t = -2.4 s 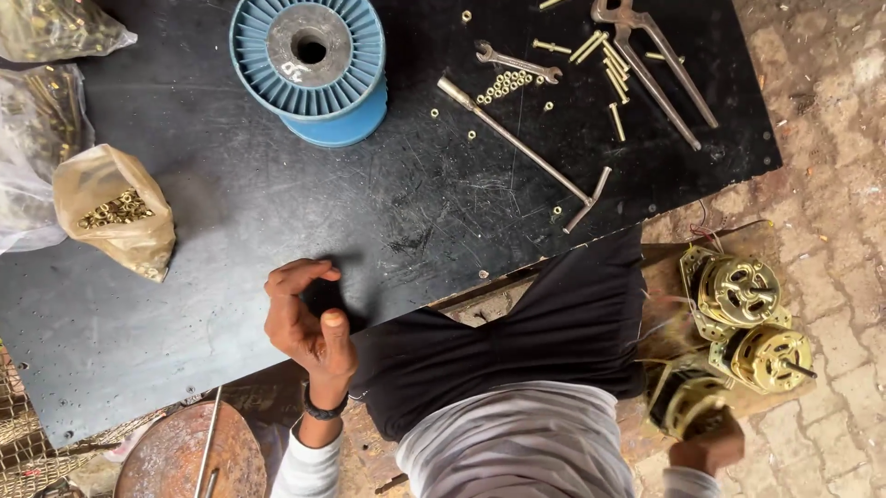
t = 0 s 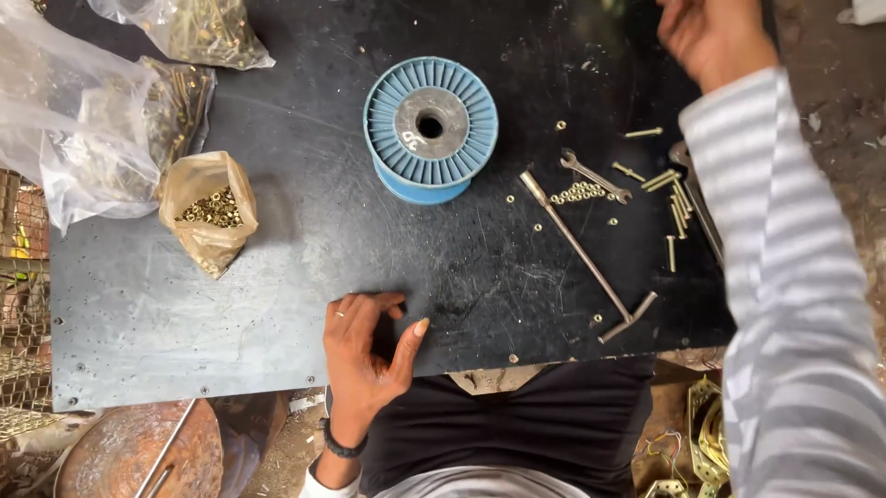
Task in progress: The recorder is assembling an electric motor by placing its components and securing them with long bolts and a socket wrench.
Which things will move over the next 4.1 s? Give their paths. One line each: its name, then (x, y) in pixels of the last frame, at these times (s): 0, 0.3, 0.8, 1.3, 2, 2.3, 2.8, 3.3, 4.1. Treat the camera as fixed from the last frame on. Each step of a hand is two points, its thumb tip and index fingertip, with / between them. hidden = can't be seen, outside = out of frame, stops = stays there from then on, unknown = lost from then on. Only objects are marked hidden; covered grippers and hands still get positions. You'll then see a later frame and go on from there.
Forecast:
brass electric motor with red wires: hidden (679, 33) (649, 93) (553, 244) (516, 336) (485, 325) (476, 295) (480, 303) (480, 303)
blue plastic spool: (429, 131) (429, 131) (429, 131) (491, 309) hidden hidden hidden hidden hidden
bunch of long brass bolts: (667, 188) (667, 188) (667, 188) (667, 188) (667, 188) (667, 188) (662, 179) (690, 176) (687, 224)
left hand: (428, 321)/(403, 302) (431, 317)/(408, 303) (401, 200)/(333, 156) (470, 332)/(449, 279) (442, 355)/(442, 301) (394, 306)/(414, 264) (391, 332)/(402, 311) (398, 342)/(418, 341) (411, 345)/(426, 347)
right hand: outside (686, 56)/(685, 49) (703, 151)/(698, 137) (639, 321)/(619, 293) (567, 396)/(595, 316) (522, 391)/(542, 314) (659, 199)/(659, 161) (703, 181)/(701, 179) (683, 231)/(695, 230)

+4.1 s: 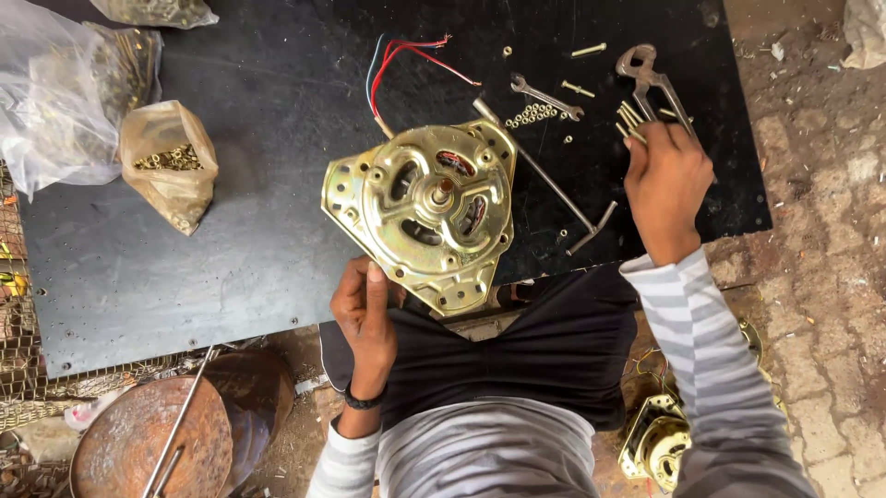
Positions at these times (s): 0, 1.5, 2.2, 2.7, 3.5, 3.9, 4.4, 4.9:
bunch of long brass bolts: (635, 136) hidden (456, 342) (485, 327) (310, 192) hidden hidden hidden
long brass bolt: hidden (532, 240) (499, 239) stops
left hand: (374, 269)/(391, 273) (404, 322)/(429, 323) (454, 347)/(466, 335) (482, 337)/(478, 325) (293, 194)/(304, 198) (343, 172)/(341, 155) (327, 154)/(325, 144) (337, 153)/(334, 144)
right hand: (630, 139)/(641, 136) (553, 240)/(558, 228) (509, 271)/(498, 240) (487, 341)/(483, 309) (511, 106)/(478, 108) (509, 104)/(478, 110) (474, 129)/(448, 121) (469, 127)/(450, 120)

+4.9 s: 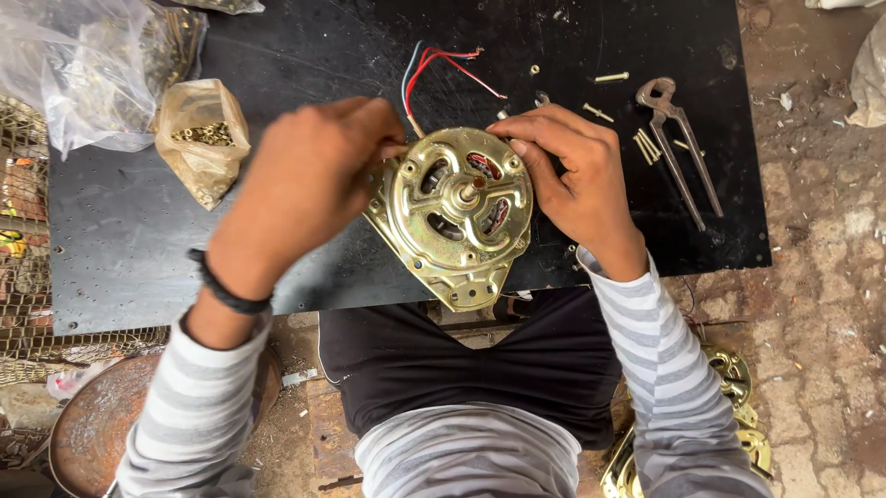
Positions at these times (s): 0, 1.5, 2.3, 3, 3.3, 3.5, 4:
small brass nuts: hidden hidden (581, 132) (592, 137) (586, 131) (582, 134) (600, 149)
left hand: (389, 146)/(388, 137) (407, 262)/(405, 223) (416, 262)/(409, 212) (529, 340)/(530, 319) (530, 325)/(536, 313) (528, 325)/(534, 316) (525, 312)/(533, 304)
right hand: (512, 136)/(495, 127) (610, 189)/(614, 169) (523, 183)/(514, 164) (593, 150)/(589, 144) (592, 133)/(587, 122) (587, 140)/(582, 126) (590, 153)/(593, 138)

